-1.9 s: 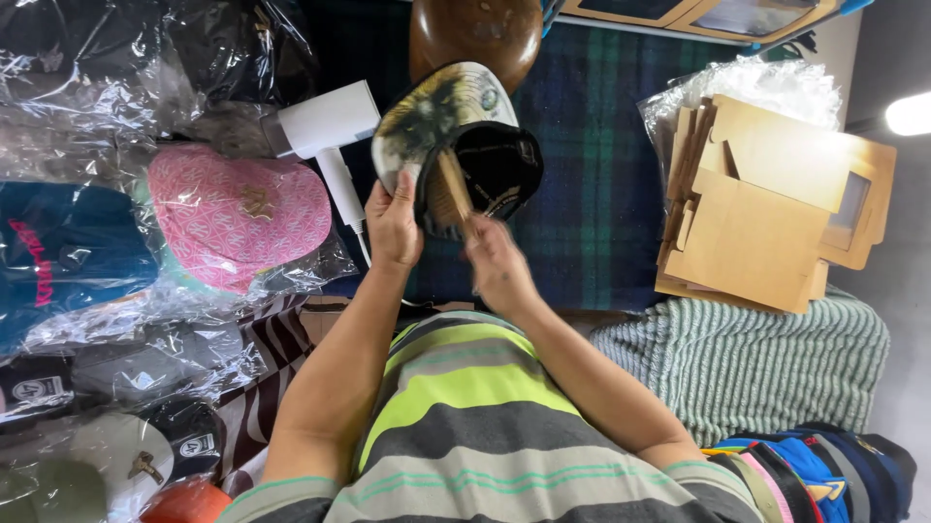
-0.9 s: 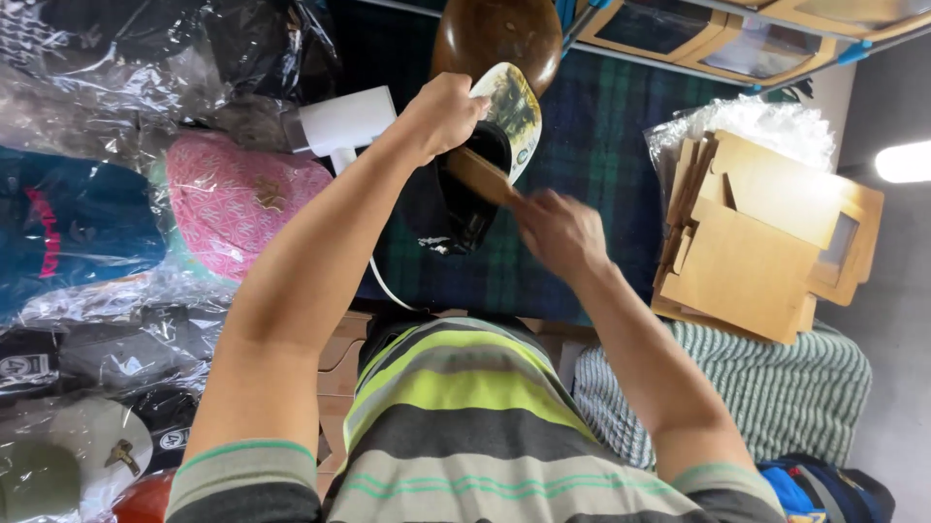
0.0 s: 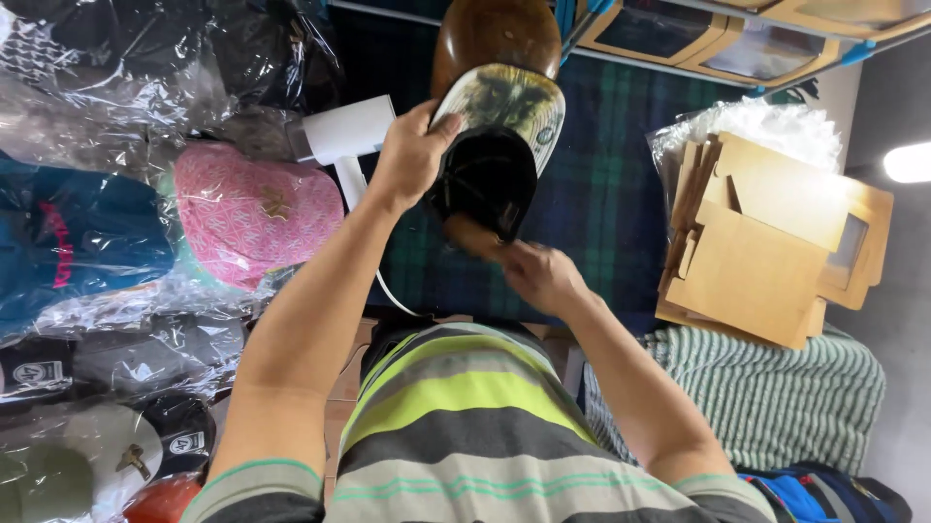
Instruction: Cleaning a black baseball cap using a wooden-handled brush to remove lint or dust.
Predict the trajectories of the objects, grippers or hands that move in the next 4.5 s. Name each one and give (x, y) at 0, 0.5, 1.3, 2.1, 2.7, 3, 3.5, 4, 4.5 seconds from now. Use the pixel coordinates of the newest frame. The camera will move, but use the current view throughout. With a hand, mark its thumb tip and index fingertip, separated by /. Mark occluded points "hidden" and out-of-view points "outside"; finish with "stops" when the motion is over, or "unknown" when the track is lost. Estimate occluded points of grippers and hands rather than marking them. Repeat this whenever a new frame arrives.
black baseball cap with printed underbrim: (492, 155) (476, 159) (450, 171) (492, 207) (488, 198) (476, 205) (480, 215) (492, 206) (479, 210)
wooden-handled brush: (483, 243) (461, 214) (571, 193) (544, 104) (505, 230) (488, 226) (518, 208) (467, 230) (489, 233)
left hand: (459, 114)/(464, 112) (424, 189)/(425, 175) (408, 204)/(395, 191) (449, 248)/(407, 211) (454, 239)/(440, 224) (447, 251)/(437, 234) (431, 249)/(422, 235) (433, 251)/(428, 240) (433, 254)/(427, 242)
right hand: (509, 272)/(498, 251) (470, 243)/(467, 230) (543, 225)/(558, 235) (533, 157)/(550, 156) (522, 267)/(522, 266) (499, 252)/(501, 232) (525, 222)/(526, 205) (483, 257)/(479, 239) (505, 258)/(504, 256)

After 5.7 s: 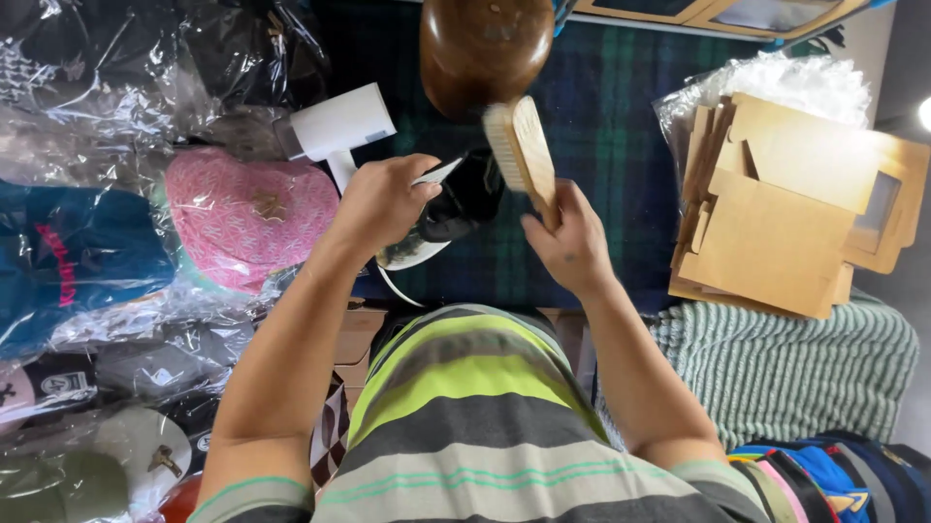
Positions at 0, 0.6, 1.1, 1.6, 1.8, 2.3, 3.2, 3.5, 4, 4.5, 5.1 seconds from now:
black baseball cap with printed underbrim: (451, 206) (458, 179) (461, 145) (444, 144) (438, 154) (465, 149) (498, 134) (451, 141) (479, 200) (491, 201) (467, 215)
wooden-handled brush: (528, 160) (553, 65) (463, 193) (486, 209) (544, 181) (578, 92) (494, 187) (538, 194) (541, 126) (449, 200) (587, 136)
left hand: (435, 184)/(432, 155) (435, 212)/(426, 184) (433, 156)/(429, 153) (417, 146)/(411, 150) (412, 119)/(392, 116) (464, 101)/(451, 87) (487, 100)/(473, 95) (412, 125)/(418, 124) (430, 198)/(433, 180) (411, 205)/(419, 187) (385, 214)/(385, 203)
right hand: (528, 219)/(543, 192) (513, 142)/(541, 131) (486, 230)/(485, 210) (494, 237)/(505, 222) (541, 224)/(561, 229) (529, 140)/(547, 141) (507, 208)/(511, 202) (566, 250)/(548, 227) (541, 170)/(559, 149) (471, 231)/(473, 208) (565, 184)/(586, 175)

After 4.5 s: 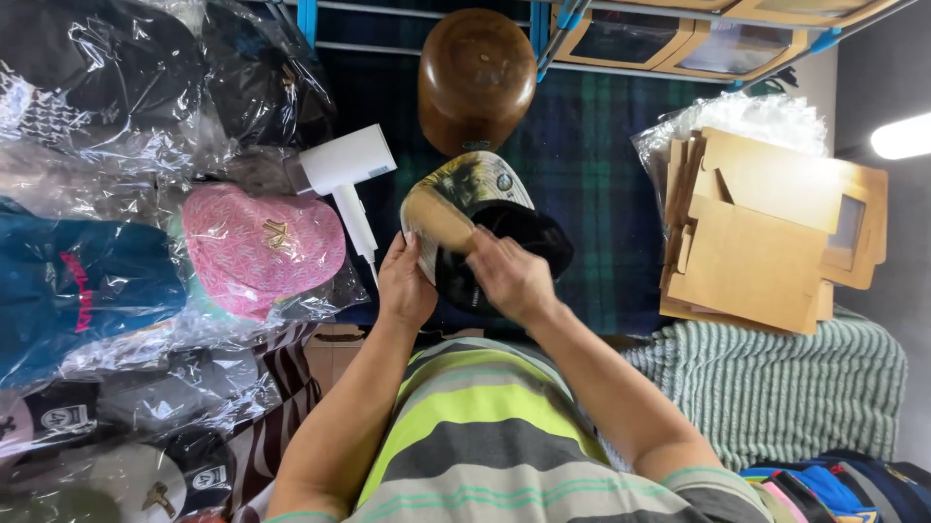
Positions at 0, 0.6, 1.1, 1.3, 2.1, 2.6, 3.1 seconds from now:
black baseball cap with printed underbrim: (486, 228) (464, 241) (497, 241) (529, 195) (478, 207) (435, 204) (431, 185)
wooden-handled brush: (448, 227) (571, 167) (506, 139) (443, 140) (500, 216) (513, 247) (566, 236)
left hand: (412, 234)/(419, 218) (388, 242)/(388, 232) (426, 291)/(413, 267) (464, 270)/(440, 220) (440, 242)/(430, 220) (406, 224)/(393, 206) (434, 220)/(442, 193)
right hand: (469, 255)/(470, 233) (554, 210)/(572, 203) (539, 188)/(545, 161) (496, 174)/(492, 149) (514, 242)/(511, 230) (540, 280)/(533, 249) (552, 238)/(573, 238)

